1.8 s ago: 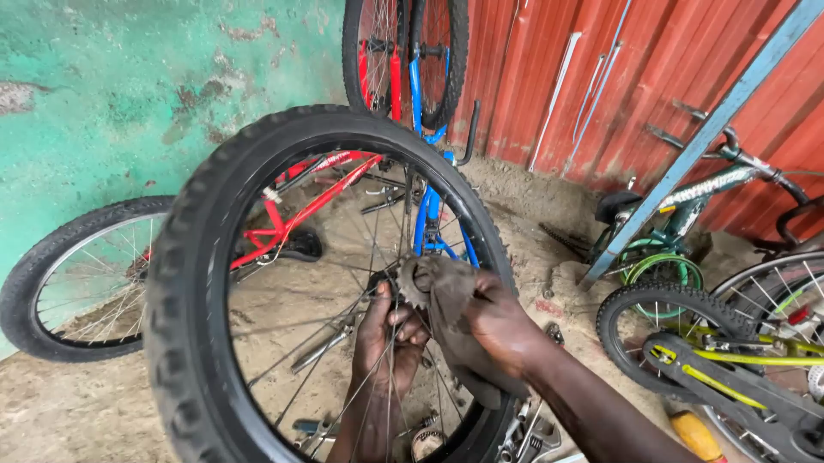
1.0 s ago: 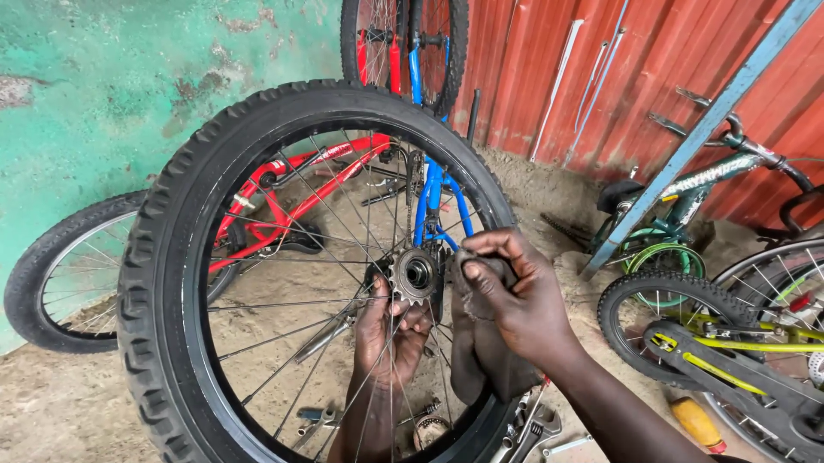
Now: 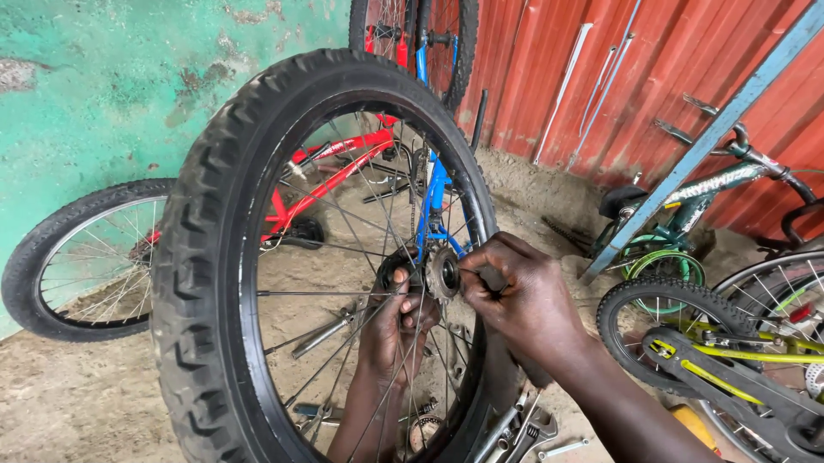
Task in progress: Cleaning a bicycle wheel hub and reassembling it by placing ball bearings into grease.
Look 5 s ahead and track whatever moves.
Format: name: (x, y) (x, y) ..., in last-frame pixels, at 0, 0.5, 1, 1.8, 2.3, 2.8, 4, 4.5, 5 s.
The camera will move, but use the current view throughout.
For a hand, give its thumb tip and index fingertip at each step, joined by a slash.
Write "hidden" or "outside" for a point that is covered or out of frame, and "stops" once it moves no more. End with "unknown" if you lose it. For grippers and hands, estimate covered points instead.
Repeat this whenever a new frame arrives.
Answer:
bicycle wheel with knobby black tire: (415, 274) (420, 273) (413, 272) (410, 282) (413, 280) (423, 277) (442, 243) (459, 253) (464, 264)
dark gray rag: (505, 354) (504, 366) (476, 333) (469, 364) (481, 352) (479, 341) (628, 240) (513, 262) (505, 254)
left hand: (399, 281)/(405, 276) (414, 280)/(413, 253) (403, 292)/(403, 295) (393, 283)/(400, 286) (395, 285)/(409, 279) (406, 282)/(413, 314) (455, 247)/(437, 228) (469, 269)/(457, 235) (477, 283)/(468, 249)
right hand: (474, 286)/(468, 271) (472, 282)/(471, 274) (468, 287)/(454, 267) (452, 302)/(440, 293) (451, 292)/(450, 278) (458, 270)/(468, 271) (644, 198)/(664, 187) (505, 214)/(507, 202) (546, 192)/(538, 198)

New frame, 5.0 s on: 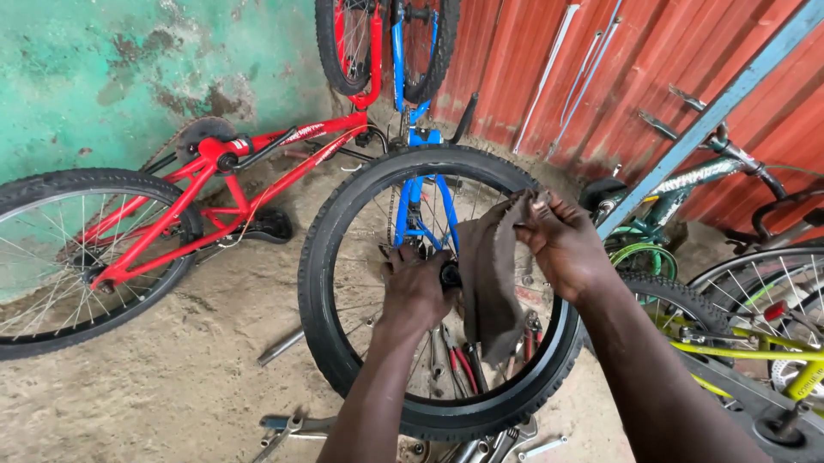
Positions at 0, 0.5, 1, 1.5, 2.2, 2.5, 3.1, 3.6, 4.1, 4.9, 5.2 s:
bicycle wheel with knobby black tire: (443, 277) (447, 270) (442, 258) (433, 268) (435, 268) (435, 269) (432, 263) (437, 262) (438, 259) (438, 263) (439, 271)
dark gray rag: (491, 273) (488, 285) (531, 246) (494, 259) (488, 276) (483, 276) (492, 278) (484, 263) (475, 255) (499, 258) (610, 284)
left hand: (457, 298)/(447, 259) (464, 280)/(449, 252) (464, 260)/(437, 239) (436, 283)/(432, 254) (438, 278)/(438, 257) (440, 279)/(435, 255) (442, 275)/(438, 252) (442, 275)/(439, 245) (440, 276)/(432, 251) (448, 278)/(427, 241) (447, 290)/(428, 251)
right hand: (538, 202)/(530, 209) (491, 265)/(521, 243) (595, 193)/(596, 193) (454, 269)/(445, 265) (446, 258)/(445, 257) (460, 263)/(452, 258) (455, 259)/(458, 248) (463, 241)/(456, 239) (444, 267)/(446, 240) (526, 221)/(525, 230) (667, 214)/(657, 214)

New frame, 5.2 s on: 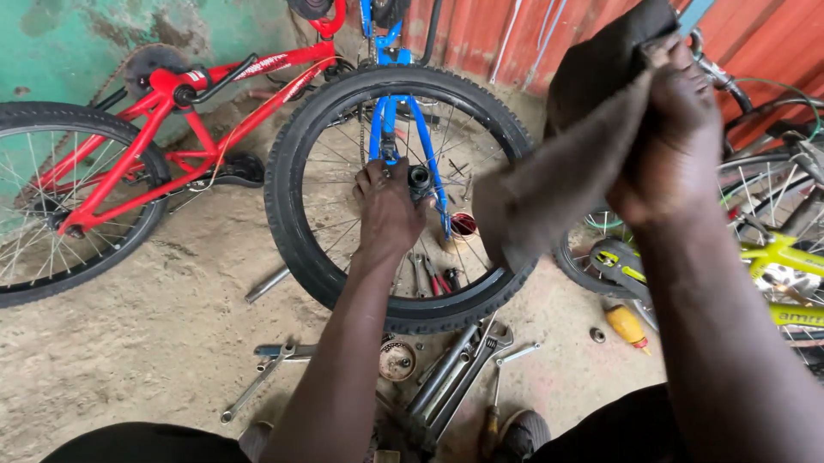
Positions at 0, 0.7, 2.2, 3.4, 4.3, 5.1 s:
bicycle wheel with knobby black tire: (415, 184) (412, 186) (418, 136) (419, 166) stops
jar of red grease: (462, 228) (462, 228) (462, 228) (462, 228) (433, 245) (395, 363)
left hand: (424, 202)/(403, 164) (417, 208)/(393, 208) (393, 135)/(401, 126) (388, 197)/(384, 184) (393, 339)/(394, 329) (367, 335)/(388, 335)
right hand: (635, 72)/(625, 71) (546, 205)/(551, 223) (519, 194)/(507, 219) (571, 212)/(541, 226) (416, 266)/(460, 228) (403, 396)/(422, 346)

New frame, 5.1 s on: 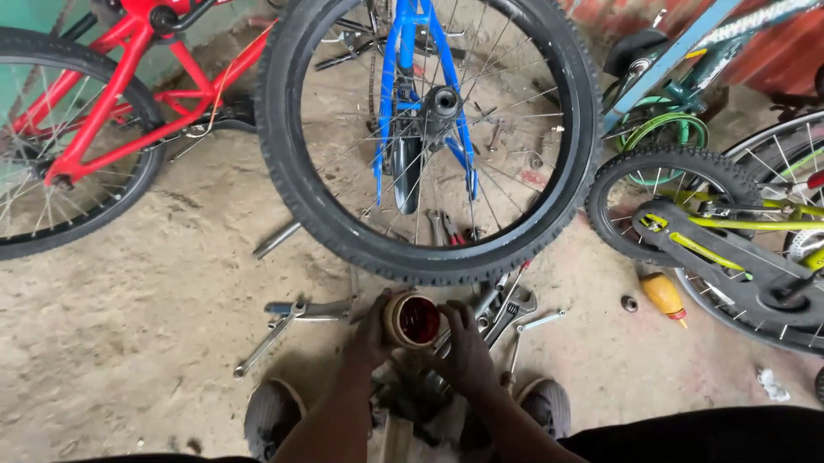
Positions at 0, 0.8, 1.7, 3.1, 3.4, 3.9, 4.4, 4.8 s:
bicycle wheel with knobby black tire: (440, 109) (440, 109) (440, 109) (419, 102) (424, 104) (428, 105) (429, 111) (436, 112)
jar of red grease: (413, 322) (415, 330) (470, 284) (458, 284) stops
left hand: (385, 292)/(407, 293) (401, 299)/(405, 306) (386, 286)/(396, 288) (430, 131)/(399, 125) (453, 124)/(423, 137) (453, 130)/(434, 150) (444, 125)/(434, 151) (461, 137)/(445, 153)
right hand: (421, 355)/(440, 305) (431, 346)/(435, 330) (440, 290)/(489, 273) (484, 94)/(493, 70) (461, 105)/(462, 77) (449, 110)/(441, 86) (447, 119)/(438, 100) (463, 103)/(457, 84)

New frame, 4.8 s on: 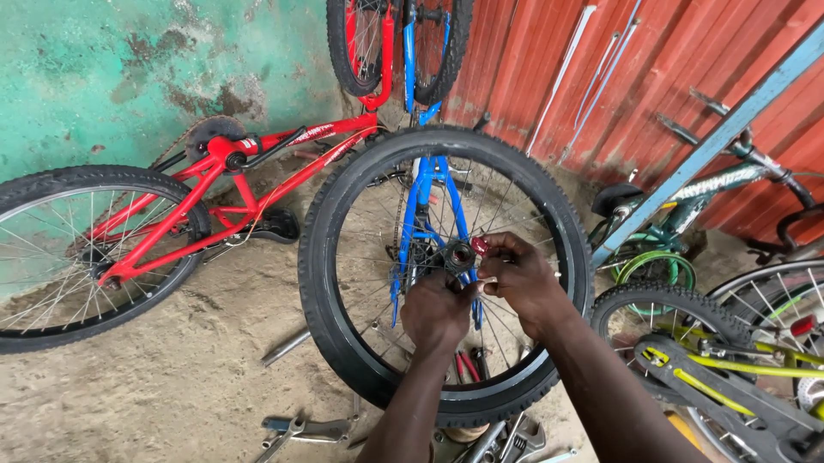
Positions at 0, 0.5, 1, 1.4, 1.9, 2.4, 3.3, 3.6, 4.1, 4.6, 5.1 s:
bicycle wheel with knobby black tire: (453, 261) (450, 264) (441, 266) (430, 225) (412, 236) (397, 230) (394, 236) (393, 232) (387, 224) (389, 220) (393, 221)
left hand: (476, 290)/(461, 302) (462, 293)/(472, 306) (471, 300)/(464, 314) (462, 268)/(427, 280) (418, 272)/(387, 255) (392, 261)/(366, 244) (392, 260)/(367, 243) (390, 256)/(363, 243) (396, 262)/(356, 243) (385, 251)/(358, 238) (416, 258)/(361, 241)
right hand: (481, 267)/(476, 249) (474, 310)/(471, 276) (467, 285)/(450, 285) (545, 226)/(500, 223) (467, 252)/(453, 225) (424, 288)/(418, 229) (404, 304)/(415, 244) (409, 298)/(415, 234) (439, 280)/(392, 224) (462, 262)/(398, 229) (427, 275)/(408, 226)

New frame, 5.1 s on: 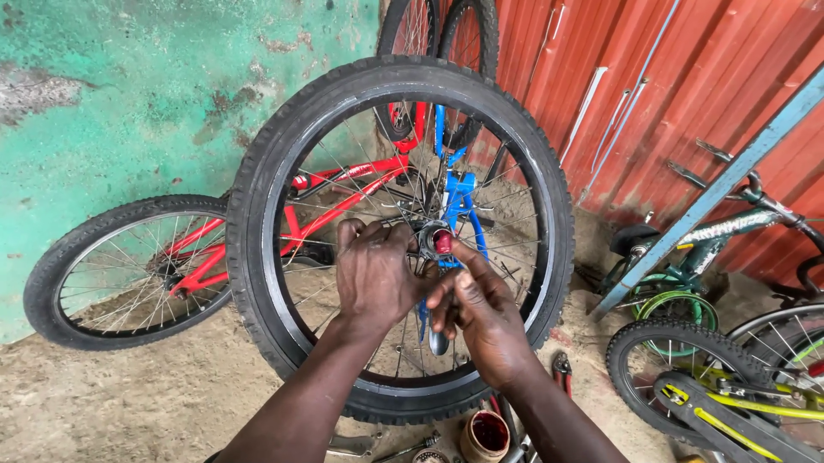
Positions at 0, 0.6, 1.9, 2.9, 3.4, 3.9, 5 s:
bicycle wheel with knobby black tire: (431, 242) (428, 242) (430, 249) (412, 230) (313, 161) (416, 231) (479, 250)
left hand: (449, 268)/(408, 252) (425, 262)/(405, 250) (431, 272)/(407, 255) (422, 245)/(396, 239) (314, 187)/(319, 186) (384, 218)/(432, 234) (457, 251)/(481, 256)
right hand: (458, 274)/(445, 241) (449, 284)/(454, 240) (465, 282)/(458, 241) (554, 272)/(493, 241) (620, 232)/(548, 221) (470, 286)/(484, 217) (485, 289)/(572, 213)

